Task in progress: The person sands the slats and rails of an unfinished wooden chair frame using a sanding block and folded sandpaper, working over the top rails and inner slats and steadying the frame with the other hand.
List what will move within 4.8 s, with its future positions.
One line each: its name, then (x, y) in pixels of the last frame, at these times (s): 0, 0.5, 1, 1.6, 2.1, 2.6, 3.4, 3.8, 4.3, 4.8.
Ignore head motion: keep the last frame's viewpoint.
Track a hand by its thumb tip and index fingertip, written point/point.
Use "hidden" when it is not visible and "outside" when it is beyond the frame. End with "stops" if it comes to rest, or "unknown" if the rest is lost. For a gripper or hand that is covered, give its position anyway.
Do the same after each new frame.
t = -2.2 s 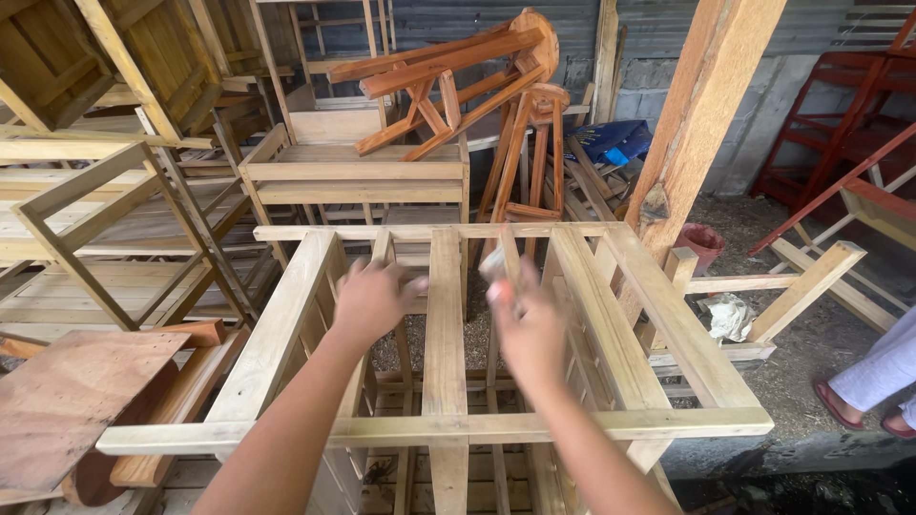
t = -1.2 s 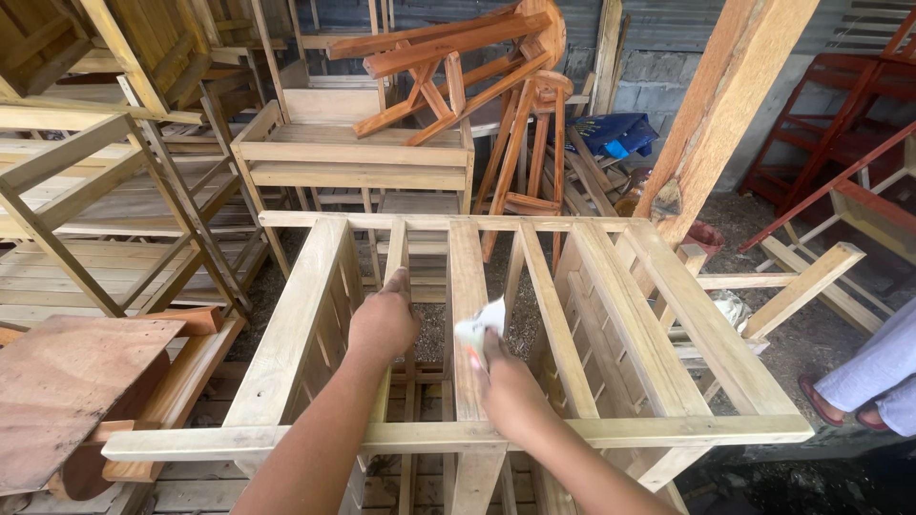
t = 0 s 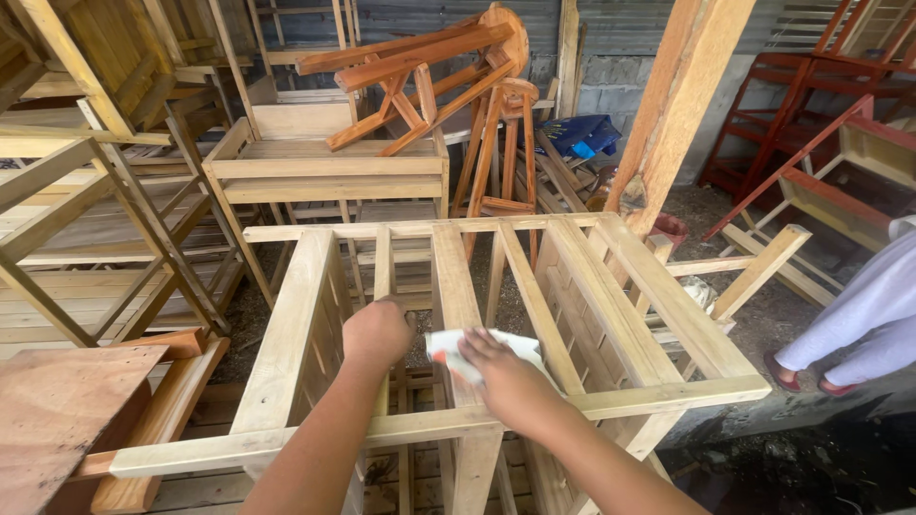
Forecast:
folded white and orange sandpaper: (484, 355) (476, 388) (481, 339) (479, 363) (471, 344) (473, 368) (479, 369) (489, 330) (421, 332) (427, 349)
left hand: (408, 314)/(395, 318) (416, 333)/(399, 308) (413, 324)/(402, 317) (407, 299)/(394, 268) (340, 278)/(311, 271) (351, 293)/(297, 273) (407, 341)/(407, 333) (483, 353)/(487, 289) (443, 348)/(464, 321) (488, 380)/(480, 340)
right hand: (484, 386)/(461, 347) (473, 417)/(460, 378) (461, 364)/(441, 331) (461, 387)/(437, 369) (464, 370)/(441, 352) (469, 407)/(440, 388) (483, 404)/(455, 384) (509, 325)/(492, 313) (513, 356)/(513, 350) (510, 353)/(515, 357)

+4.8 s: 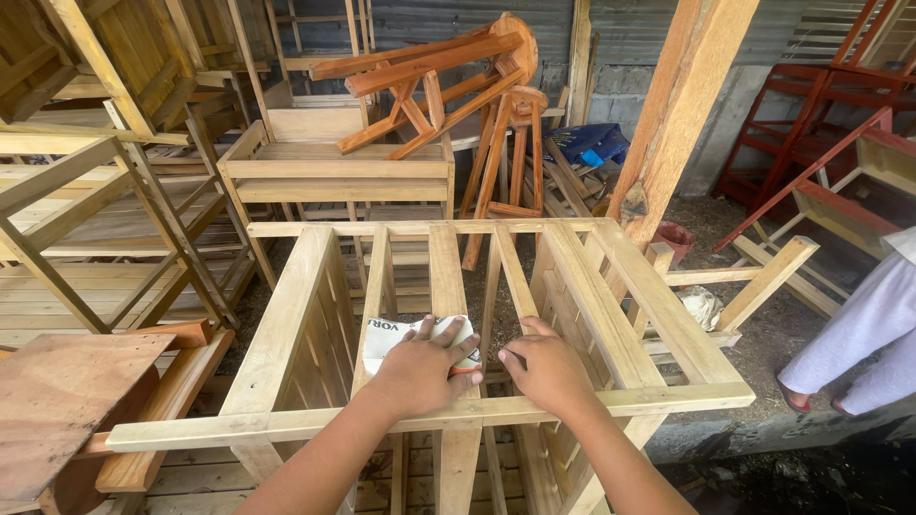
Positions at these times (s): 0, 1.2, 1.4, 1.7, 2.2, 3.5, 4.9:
folded white and orange sandpaper: (421, 348) (402, 340) (408, 336) (405, 331) (406, 322) (409, 382) (402, 301)
left hand: (478, 380)/(474, 341) (452, 360)/(451, 328) (457, 366)/(459, 326) (455, 365)/(456, 334) (454, 354)/(456, 328) (459, 389)/(462, 362) (443, 335)/(442, 312)
right hand: (502, 355)/(508, 359) (533, 366)/(516, 317) (537, 365)/(516, 315) (529, 365)/(513, 316) stops

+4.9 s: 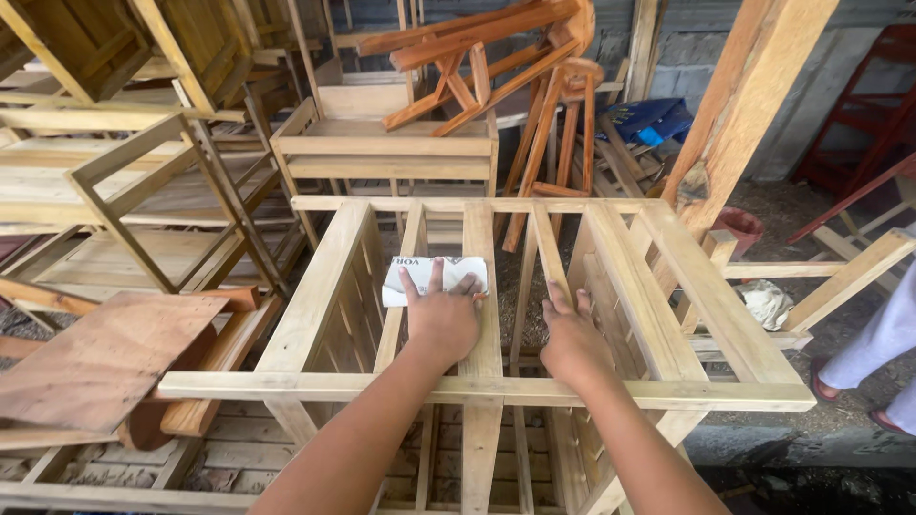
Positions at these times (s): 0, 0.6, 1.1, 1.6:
folded white and orange sandpaper: (435, 280) (415, 343) (403, 356) (403, 345)
left hand: (474, 317)/(475, 293) (465, 363)/(464, 335) (454, 380)/(453, 349) (453, 366)/(450, 338)
right hand: (559, 347)/(547, 304) (549, 334)/(530, 295) (539, 333)/(521, 300) (533, 332)/(520, 301)

